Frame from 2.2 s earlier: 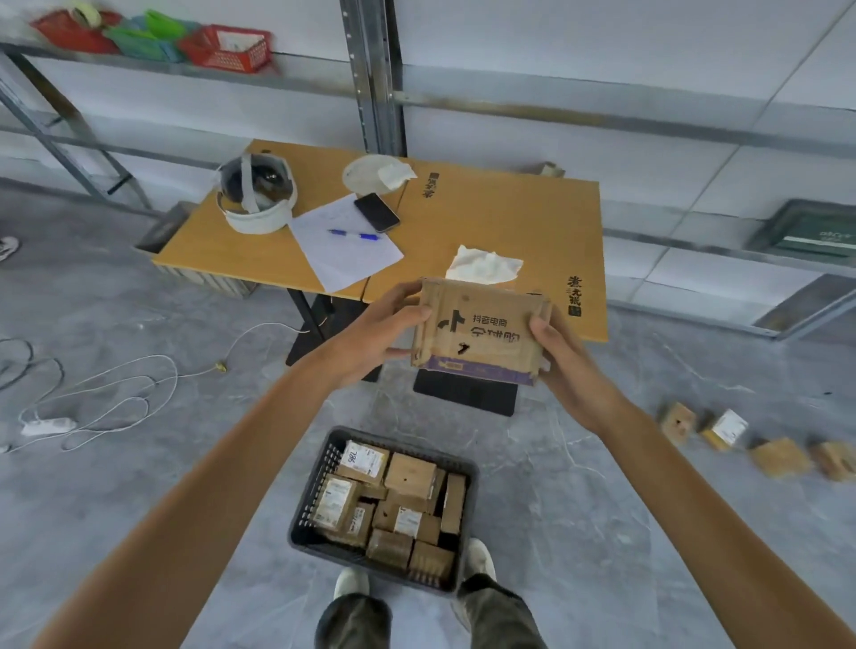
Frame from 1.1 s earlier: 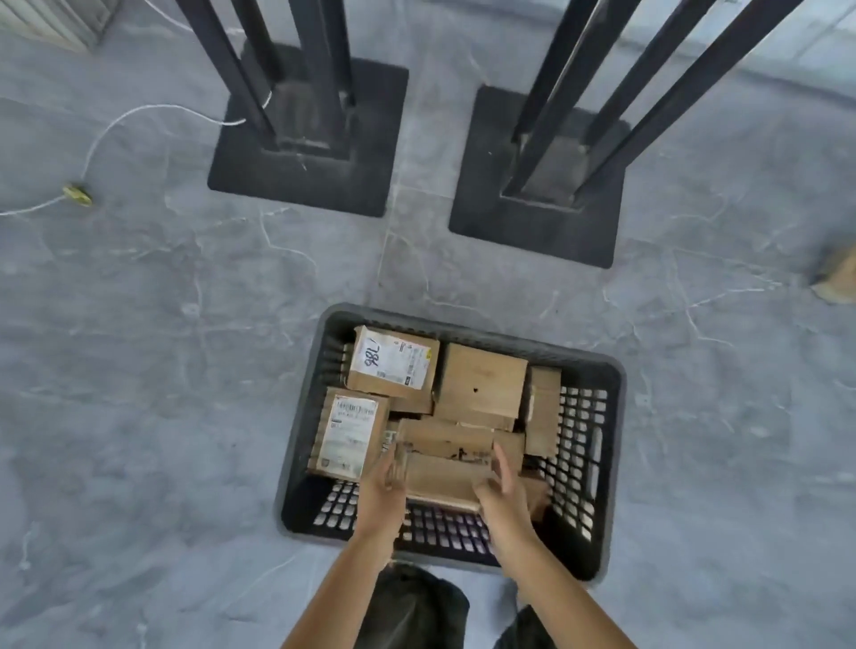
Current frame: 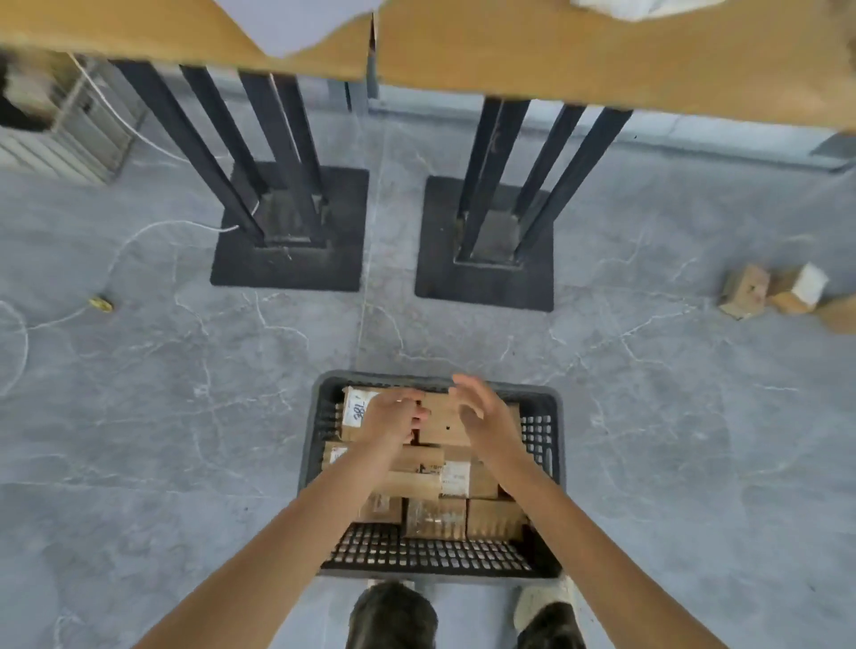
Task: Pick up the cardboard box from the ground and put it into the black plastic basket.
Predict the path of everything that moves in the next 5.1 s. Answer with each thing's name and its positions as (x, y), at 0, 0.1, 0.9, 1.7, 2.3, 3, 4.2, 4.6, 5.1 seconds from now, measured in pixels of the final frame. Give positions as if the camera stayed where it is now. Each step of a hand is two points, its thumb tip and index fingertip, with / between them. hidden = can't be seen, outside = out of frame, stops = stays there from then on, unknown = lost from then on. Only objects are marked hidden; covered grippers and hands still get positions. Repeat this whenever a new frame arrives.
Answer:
cardboard box with large white shipping label: (798, 288) (798, 288) (798, 288) (798, 288) (798, 288) (798, 288) (803, 286) outside outside
left hand: (413, 401)/(426, 395) (431, 311)/(446, 316) unknown
right hand: (463, 407)/(451, 377) (482, 345)/(465, 320) unknown

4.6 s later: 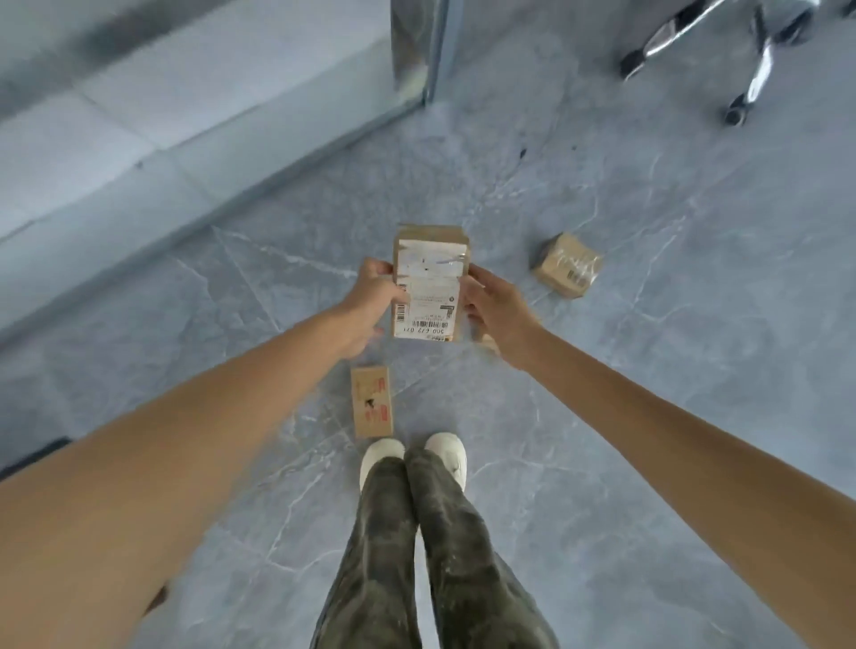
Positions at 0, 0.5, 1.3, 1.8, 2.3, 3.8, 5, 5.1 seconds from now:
cardboard box with large white shipping label: (429, 282) hidden hidden hidden hidden hidden outside outside

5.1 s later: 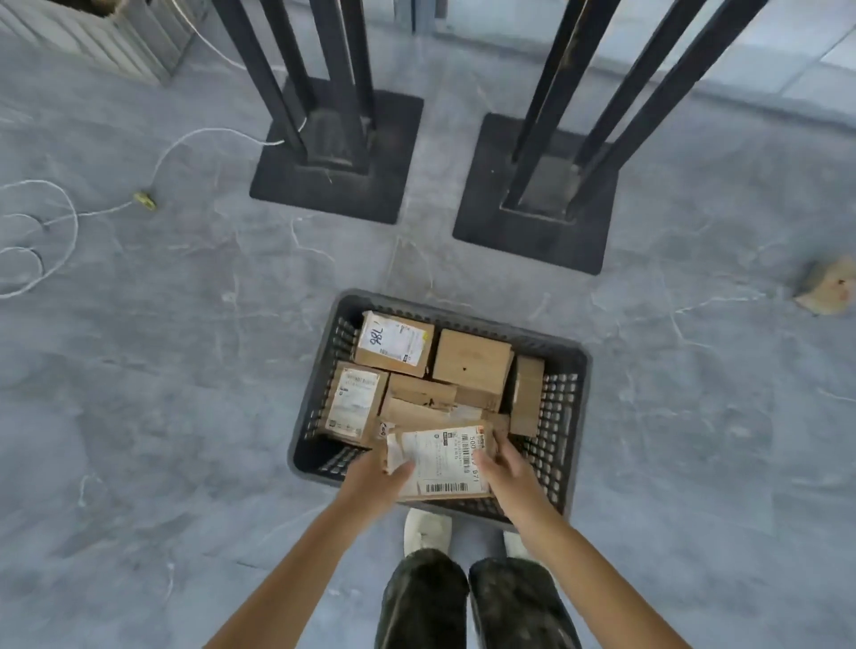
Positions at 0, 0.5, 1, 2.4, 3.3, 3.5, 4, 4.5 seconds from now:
cardboard box with large white shipping label: (440, 460) (414, 455) (409, 453) hidden hidden hidden hidden hidden
left hand: (412, 457)/(397, 443) (387, 454)/(384, 445) (393, 464)/(389, 446) unknown
right hand: (469, 445)/(481, 425) (437, 462)/(443, 445) (454, 453)/(453, 432) unknown

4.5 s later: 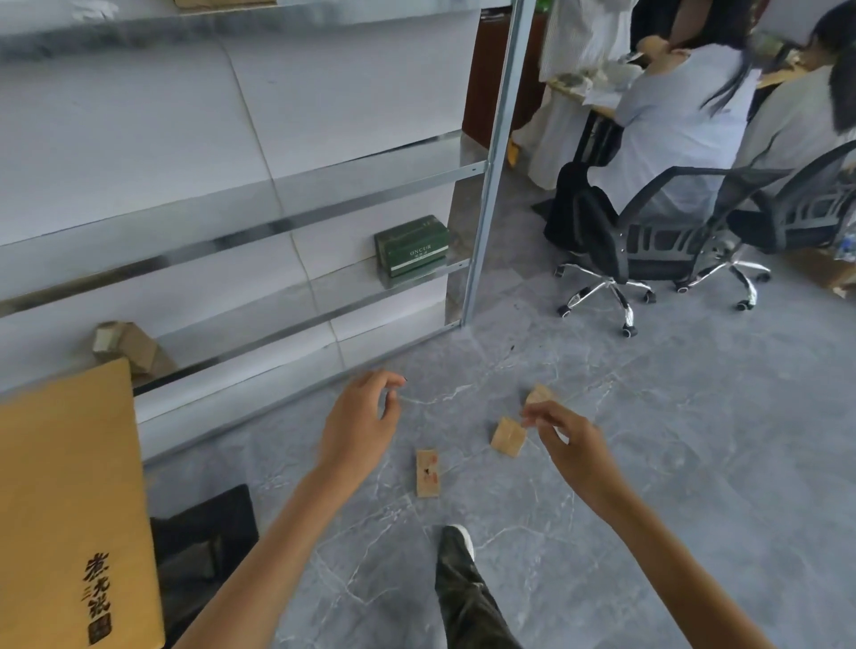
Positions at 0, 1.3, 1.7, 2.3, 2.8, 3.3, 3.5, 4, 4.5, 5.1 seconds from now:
narrow cardboard box with red print: (427, 472) (426, 435) (419, 325) (371, 197) (243, 218) (283, 285) (268, 406) hidden hidden hidden
left hand: (392, 392)/(403, 381) (428, 432)/(418, 439) (421, 314)/(409, 325) (370, 182)/(350, 200) (282, 249)/(203, 217) (170, 333)/(200, 330) (167, 534)/(199, 439) unknown
right hand: (538, 423)/(518, 417) (431, 433)/(430, 430) (437, 331)/(436, 307) (396, 223)/(398, 180) (267, 299)/(273, 229) (296, 363)/(311, 293) (359, 548)/(320, 453) unknown

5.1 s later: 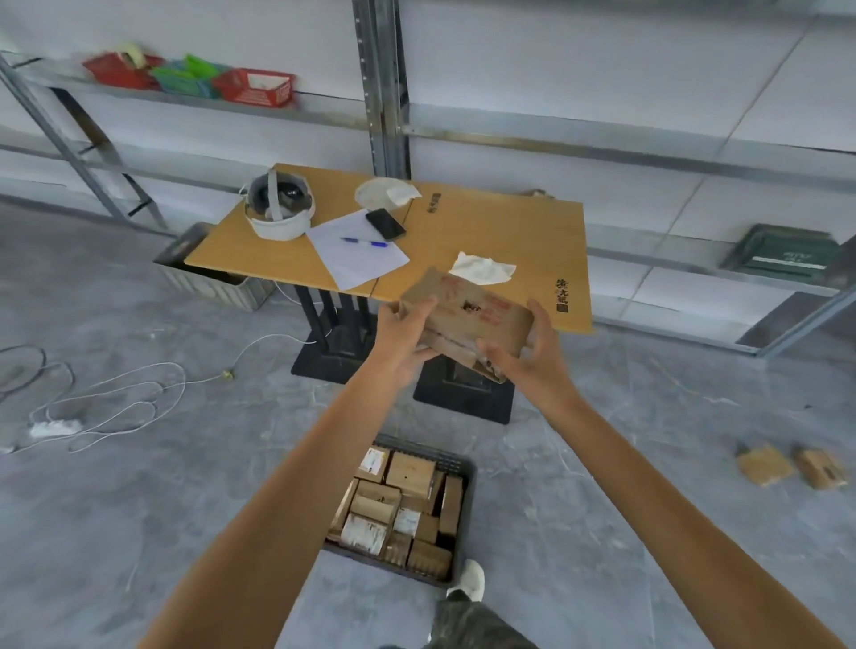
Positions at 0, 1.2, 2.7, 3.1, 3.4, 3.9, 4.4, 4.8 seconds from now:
narrow cardboard box with red print: (465, 321) (419, 505) hidden hidden hidden hidden hidden hidden
left hand: (438, 299)/(416, 301) (401, 508)/(407, 506) (554, 239)/(570, 220) (713, 240)/(733, 171) (781, 315)/(804, 258) outside outside outside
right hand: (473, 342)/(524, 296) (432, 514)/(445, 505) (625, 295)/(627, 279) outside outside outside outside outside

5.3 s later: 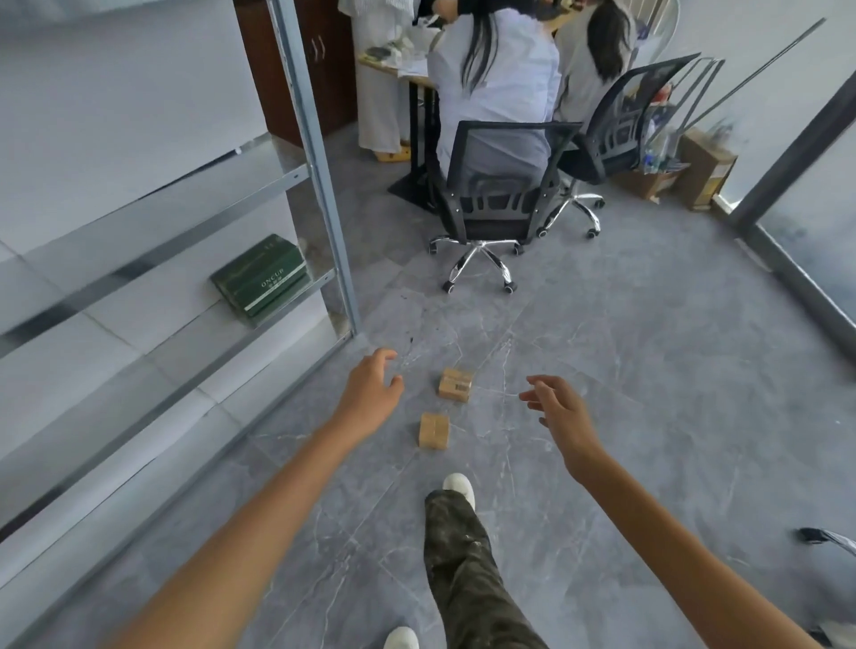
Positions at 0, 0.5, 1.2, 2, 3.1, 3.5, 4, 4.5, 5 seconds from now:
square cardboard box with handwritten number label: (433, 430) (433, 430) (433, 430) (405, 178) (69, 197) (265, 384) outside hidden hidden
left hand: (396, 376)/(393, 356) (410, 348)/(406, 343) (424, 441)/(418, 431) (391, 194)/(379, 179) outside (282, 575)/(69, 463) unknown
right hand: (538, 382)/(526, 378) (493, 345)/(484, 349) (439, 429)/(440, 430) (439, 190)/(427, 178) (133, 179)/(62, 59) (345, 407)/(324, 292) outside unknown

